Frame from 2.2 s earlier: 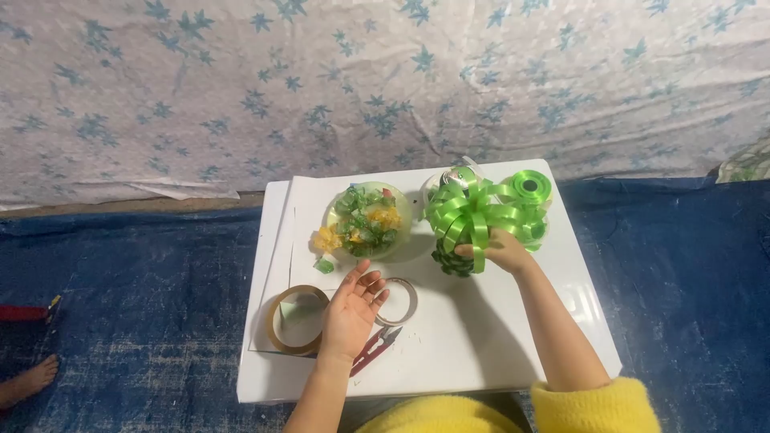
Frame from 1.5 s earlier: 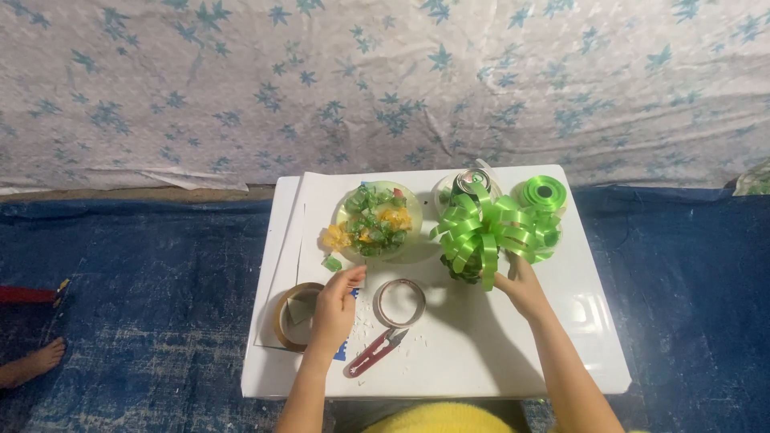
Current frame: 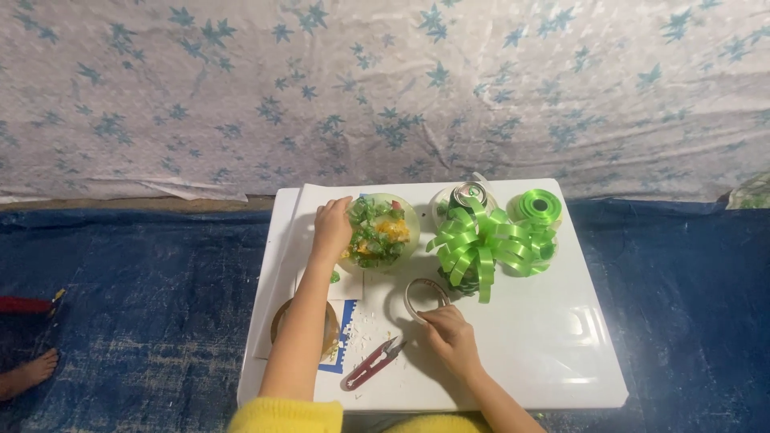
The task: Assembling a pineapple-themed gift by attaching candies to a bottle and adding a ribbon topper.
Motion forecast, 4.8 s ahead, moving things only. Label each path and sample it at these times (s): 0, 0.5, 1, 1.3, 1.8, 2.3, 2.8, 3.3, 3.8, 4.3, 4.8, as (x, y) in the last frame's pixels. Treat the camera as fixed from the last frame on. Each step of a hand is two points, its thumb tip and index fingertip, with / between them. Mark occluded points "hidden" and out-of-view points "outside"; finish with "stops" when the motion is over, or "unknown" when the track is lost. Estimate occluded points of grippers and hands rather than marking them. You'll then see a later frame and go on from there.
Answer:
red thread snips: (373, 363) (373, 363) (373, 363) (373, 363) (390, 351) (391, 349) (402, 355) (425, 343) stops
left hand: (342, 218)/(350, 199) (357, 240)/(376, 225) (364, 248)/(369, 234) (372, 256)/(373, 226) (384, 371)/(391, 337) (393, 363)/(394, 326) (403, 371)/(406, 334) (418, 342)/(436, 347) (424, 335)/(438, 349) stops
right hand: (429, 331)/(420, 315) (424, 331)/(417, 318) (423, 331)/(416, 319) (439, 318)/(432, 308) (448, 319)/(441, 299) (449, 317)/(443, 291) (445, 316)/(438, 291) (444, 321)/(437, 306) (448, 323)/(441, 306) (443, 327)/(435, 314) (442, 333)/(432, 316)

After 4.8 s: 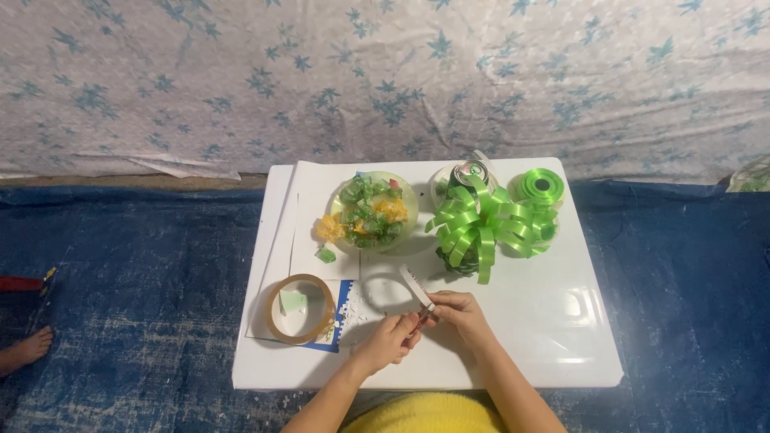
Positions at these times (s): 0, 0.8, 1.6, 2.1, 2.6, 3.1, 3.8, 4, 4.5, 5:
red thread snips: (422, 320) (424, 317) hidden hidden hidden (388, 331) (388, 331) (388, 331) (388, 331) hidden
green wrapped candy: hidden hidden hidden hidden hidden hidden (357, 230) (379, 245) (410, 293) (414, 303)
left hand: (415, 311)/(433, 328) (416, 313)/(429, 326) (413, 315)/(428, 309) (414, 324)/(423, 323) (408, 320)/(409, 320) (361, 252)/(352, 213) (355, 241)/(348, 218) (373, 253)/(363, 215) (405, 305)/(388, 250) (406, 317)/(398, 263)
right hand: (436, 313)/(426, 297) (435, 310)/(425, 295) (423, 316)/(421, 282) (419, 325)/(415, 286) (422, 319)/(414, 288) (421, 308)/(414, 290) (423, 309)/(415, 291) (432, 296)/(424, 286) (425, 304)/(423, 300) (433, 306)/(432, 302)

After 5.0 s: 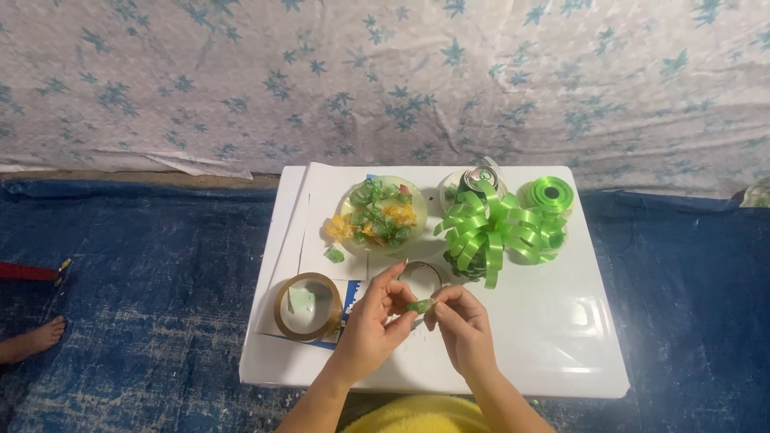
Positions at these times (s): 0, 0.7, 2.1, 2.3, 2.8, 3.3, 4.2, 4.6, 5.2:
green wrapped candy: (420, 307) (423, 311) (425, 323) (424, 313) (427, 314) (429, 309) (402, 399) hidden hidden
left hand: (412, 320)/(405, 266) (407, 314)/(401, 268) (417, 322)/(409, 274) (414, 314)/(416, 285) (419, 316)/(418, 312) (417, 306)/(420, 303) (398, 296)/(397, 283) (370, 343)/(372, 326) (372, 343)/(378, 332)
right hand: (439, 310)/(438, 306) (434, 317)/(434, 290) (433, 325)/(430, 321) (432, 309)/(433, 308) (431, 309)/(428, 305) (438, 302)/(429, 298) (425, 298)/(414, 296) (401, 393)/(384, 377) (400, 401)/(392, 390)

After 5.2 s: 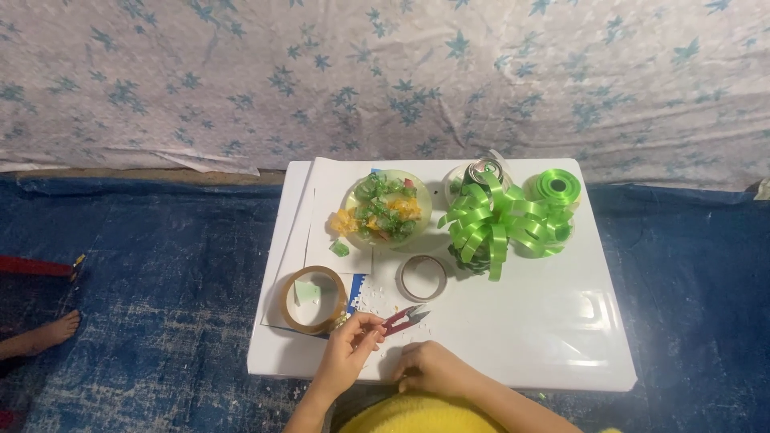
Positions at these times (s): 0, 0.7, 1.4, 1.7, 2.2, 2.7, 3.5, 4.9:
left hand: (377, 336)/(384, 325) (416, 311)/(415, 282) (420, 316)/(413, 281) (421, 322)/(417, 283) (427, 319)/(427, 313) (428, 312)/(424, 309) (436, 308)/(431, 293) (429, 299)/(431, 294)
right hand: (405, 393)/(397, 383) (435, 314)/(433, 296) (430, 322)/(433, 305) (445, 312)/(436, 306) (443, 304)/(445, 302) (438, 310)/(436, 302) (442, 317)/(437, 307) (439, 307)/(443, 296)

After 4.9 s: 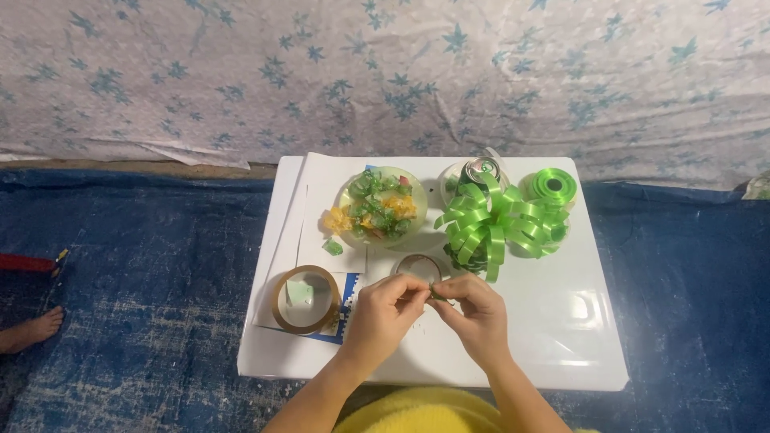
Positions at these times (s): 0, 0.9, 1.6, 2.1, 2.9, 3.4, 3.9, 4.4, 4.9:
thin white double-sided tape roll: (417, 274) (417, 274) (417, 274) (417, 274) (420, 291) (432, 281) (435, 283) (430, 291) (423, 298)
red thread snips: hidden hidden hidden hidden (401, 324) (402, 318) (404, 314) (420, 340) (423, 340)
green wrapped candy: (436, 297) (440, 292) (422, 300) (421, 297) (469, 283) hidden hidden hidden hidden
left hand: (424, 300)/(426, 294) (402, 304)/(405, 305) (414, 298)/(416, 265) (417, 297)/(414, 261) (403, 307)/(408, 305) (397, 322)/(403, 300) (396, 336)/(398, 312) (419, 345)/(422, 368) (426, 350)/(422, 369)
right hand: (434, 306)/(437, 295) (446, 305)/(446, 277) (439, 316)/(427, 299) (438, 303)/(428, 295) (446, 307)/(436, 287) (450, 305)/(445, 299) (450, 316)/(453, 310) (447, 330)/(447, 316) (441, 334)/(440, 322)

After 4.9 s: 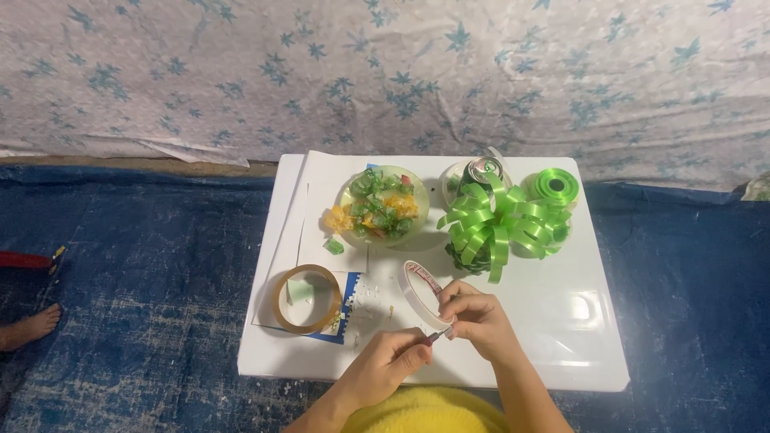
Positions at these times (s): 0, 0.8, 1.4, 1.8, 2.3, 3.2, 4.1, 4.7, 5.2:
thin white double-sided tape roll: (427, 297) (412, 287) stops
red thread snips: (428, 340) (379, 323) (369, 331) (355, 341) stops
green wrapped candy: hidden hidden hidden hidden (425, 308) (434, 287) (441, 294) (439, 284) (438, 287)
left hand: (431, 350)/(425, 369) (380, 333)/(373, 305) (409, 344)/(411, 342) (403, 320)/(413, 315) (420, 310)/(407, 268) (422, 322)/(432, 300) (420, 312)/(423, 299) (431, 300)/(434, 288) (432, 300)/(432, 293)
right hand: (444, 334)/(444, 322) (418, 316)/(415, 293) (416, 345)/(408, 308) (440, 308)/(435, 268) (422, 335)/(416, 282) (442, 303)/(438, 281) (443, 307)/(442, 290) stops

